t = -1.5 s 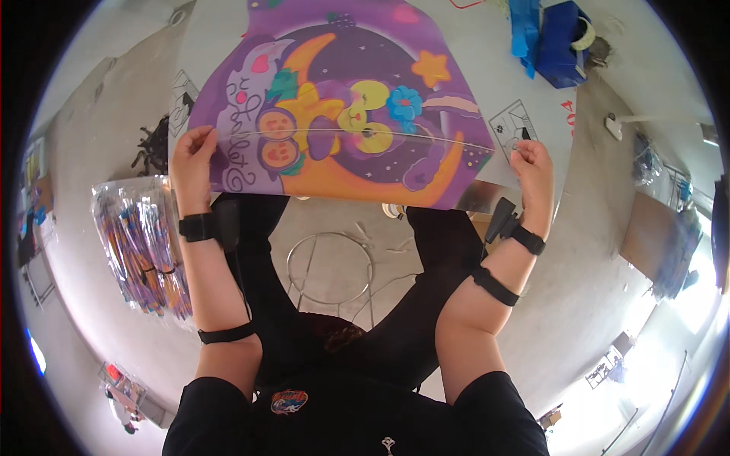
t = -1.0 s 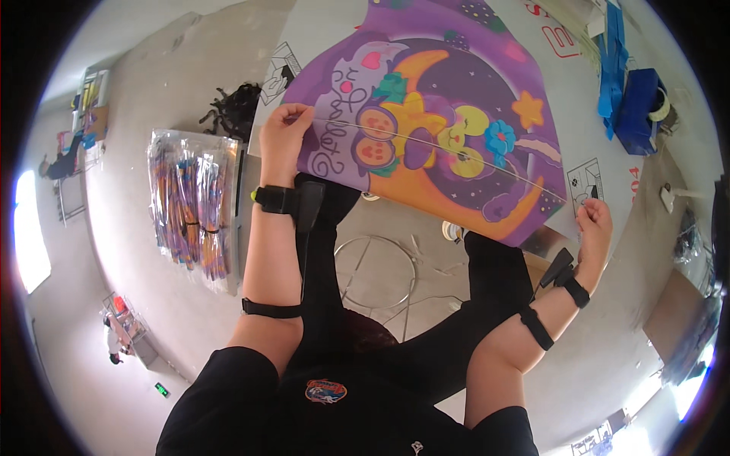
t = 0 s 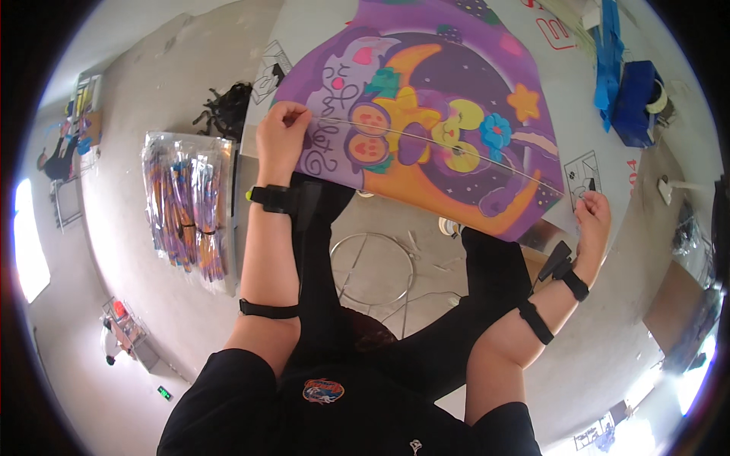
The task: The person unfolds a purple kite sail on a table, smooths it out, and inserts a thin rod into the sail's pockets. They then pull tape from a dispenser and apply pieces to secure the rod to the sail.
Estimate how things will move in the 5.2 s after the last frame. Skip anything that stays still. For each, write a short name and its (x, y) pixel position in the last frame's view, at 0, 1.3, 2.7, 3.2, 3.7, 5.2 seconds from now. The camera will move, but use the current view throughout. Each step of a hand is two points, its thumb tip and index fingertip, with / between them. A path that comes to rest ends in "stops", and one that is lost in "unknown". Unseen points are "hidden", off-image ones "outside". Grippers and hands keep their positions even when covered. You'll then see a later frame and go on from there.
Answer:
left hand: (306, 114)/(301, 111) (298, 112)/(294, 111) (299, 113)/(293, 110) (298, 112)/(292, 110) (450, 154)/(456, 123) (300, 176)/(300, 166)
right hand: (578, 202)/(583, 194) (575, 200)/(580, 193) (571, 197)/(577, 191) (571, 197)/(578, 193) (565, 192)/(571, 187) (568, 187)/(568, 183)

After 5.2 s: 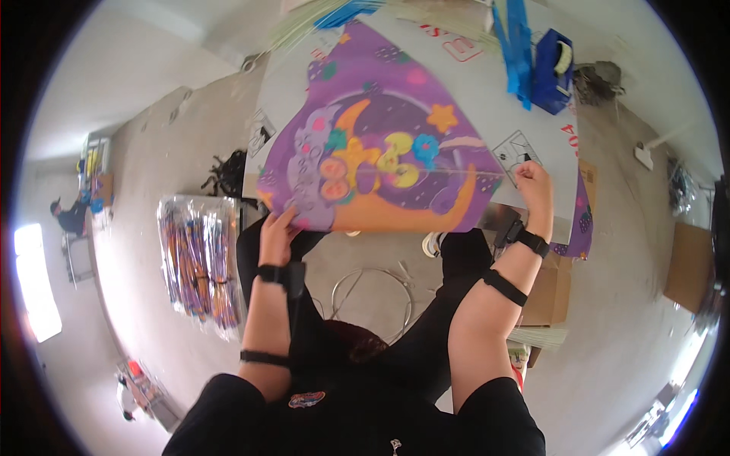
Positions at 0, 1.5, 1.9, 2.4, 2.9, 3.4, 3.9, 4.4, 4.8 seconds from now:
purple cartoon kite sail: (374, 150) (439, 117) (387, 112) (377, 102) (377, 114) (377, 117) (376, 116) (375, 117) (368, 96)
thin pale kite rod: (390, 170) (438, 131) (394, 125) (387, 111) (385, 119) (381, 123) (380, 122) (380, 124) (377, 104)
left hand: (291, 209)/(291, 203) (412, 189)/(419, 156) (389, 190)/(383, 157) (393, 172)/(384, 140) (395, 173)/(384, 140) (395, 173)/(385, 140) (394, 173)/(384, 140) (392, 176)/(382, 144) (387, 177)/(376, 144)
right hand: (520, 176)/(519, 172) (401, 231)/(402, 227) (390, 236)/(390, 235) (413, 235)/(418, 228) (401, 224)/(399, 218) (399, 215)/(403, 214) (399, 215)/(403, 213) (397, 210)/(406, 205) (389, 216)/(399, 208)

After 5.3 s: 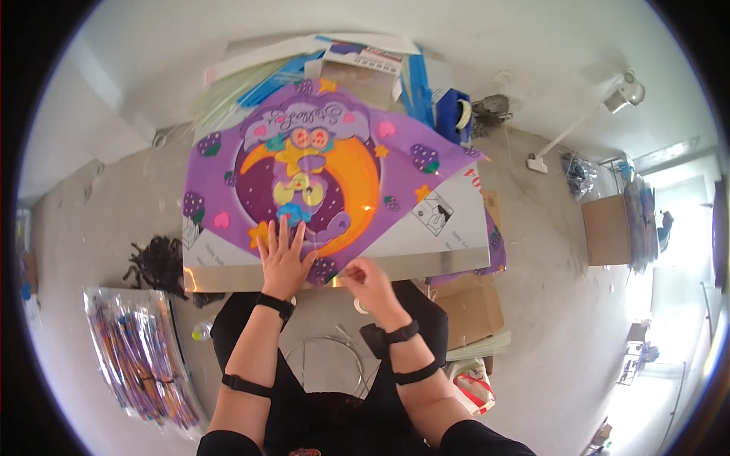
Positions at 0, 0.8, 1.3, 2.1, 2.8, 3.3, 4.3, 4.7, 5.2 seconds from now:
purple cartoon kite sail: (303, 176) (277, 177) (284, 177) (295, 176) (272, 180) (271, 195) (286, 220) stops
thin pale kite rod: (311, 186) (281, 189) (287, 188) (297, 188) (278, 190) (276, 207) (289, 231) stops
piece of clear tape: hidden hidden (462, 151) (485, 180) (355, 272) (313, 289) stops
left hand: (313, 253)/(300, 224) (274, 244)/(264, 219) unknown
right hand: (343, 280)/(349, 272) (456, 138)/(454, 144) (464, 148)/(462, 147) (479, 188)/(485, 192) (365, 263)/(361, 264) (328, 286)/(324, 288) (318, 296)/(317, 300) stops

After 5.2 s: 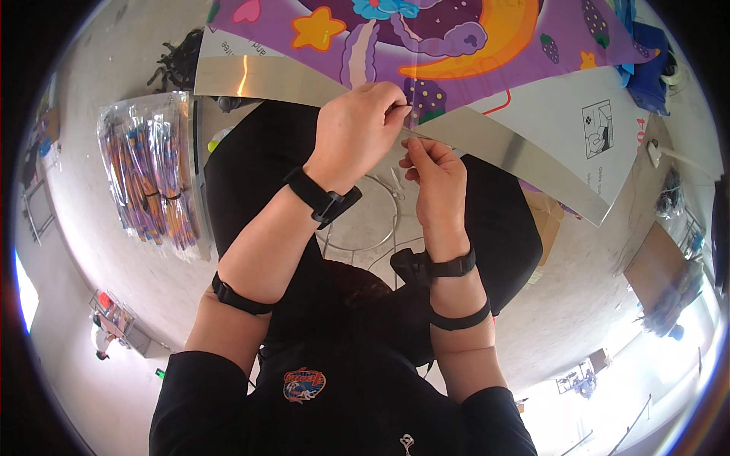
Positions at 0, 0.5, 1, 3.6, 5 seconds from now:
purple cartoon kite sail: (416, 16) (415, 11) (411, 15) (408, 29) (406, 28)
thin pale kite rod: (416, 32) (414, 25) (408, 34) (410, 46) (408, 45)
piece of clear tape: (409, 127) (412, 129) (402, 135) (407, 134) (404, 141)
left hand: (403, 110)/(395, 105) (413, 115)/(432, 75) (374, 116)/(371, 125) (400, 133)/(391, 133) (396, 138)/(393, 140)

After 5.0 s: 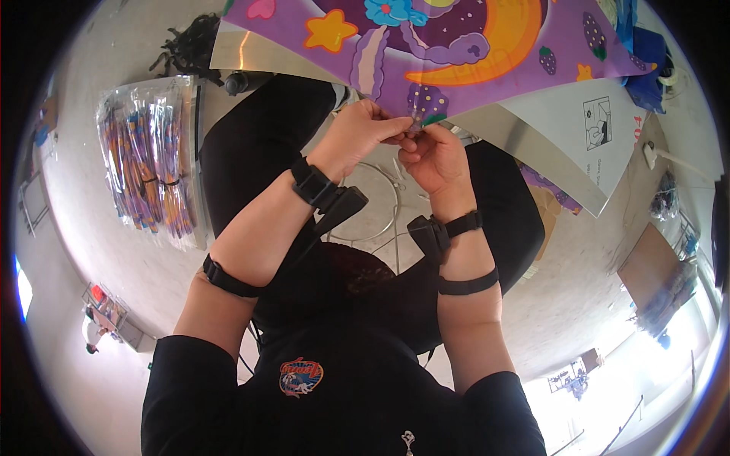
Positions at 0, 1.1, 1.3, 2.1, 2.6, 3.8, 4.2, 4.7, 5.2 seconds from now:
purple cartoon kite sail: (424, 18) (423, 19) (424, 19) (426, 19) outside (485, 72) outside outside outside
thin pale kite rod: (425, 34) (425, 33) (425, 33) (426, 33) outside hidden hidden hidden hidden
left hand: (409, 121)/(404, 124) (408, 126)/(395, 128) (408, 126)/(397, 126) (409, 123)/(407, 112) (374, 89)/(381, 87) outside outside outside (492, 1)/outside
right hand: (422, 121)/(415, 122) (415, 134)/(414, 132) (414, 130)/(416, 136) (412, 134)/(411, 142) (394, 139)/(400, 153) (677, 107)/(670, 95) (488, 127)/(522, 95) (563, 66)/(570, 58) (605, 100)/(594, 92)

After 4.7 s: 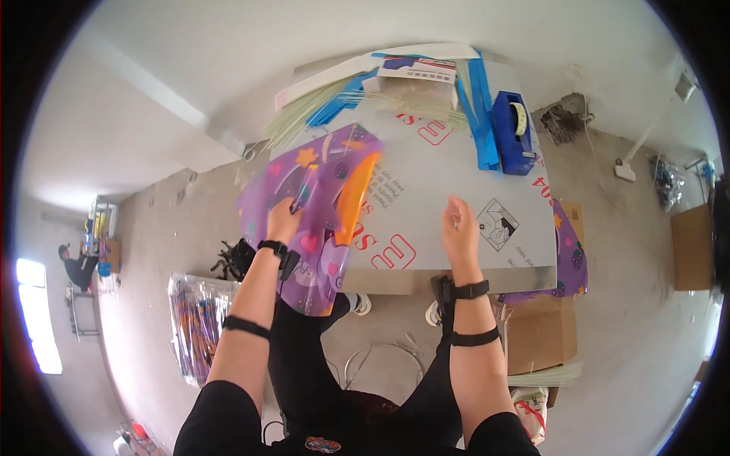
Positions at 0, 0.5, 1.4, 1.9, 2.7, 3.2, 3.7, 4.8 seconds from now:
purple cartoon kite sail: (308, 207) (338, 213) (333, 215) stops
thin pale kite rod: hidden (382, 194) (376, 206) stops
left hand: (304, 211)/(294, 202) (375, 208)/(372, 191) unknown
right hand: (444, 210)/(450, 199) (496, 201)/(493, 200) (503, 213)/(509, 208) (452, 208)/(453, 206) (445, 206)/(446, 206) (445, 206)/(446, 206) (444, 206)/(444, 206) (442, 224)/(443, 226)

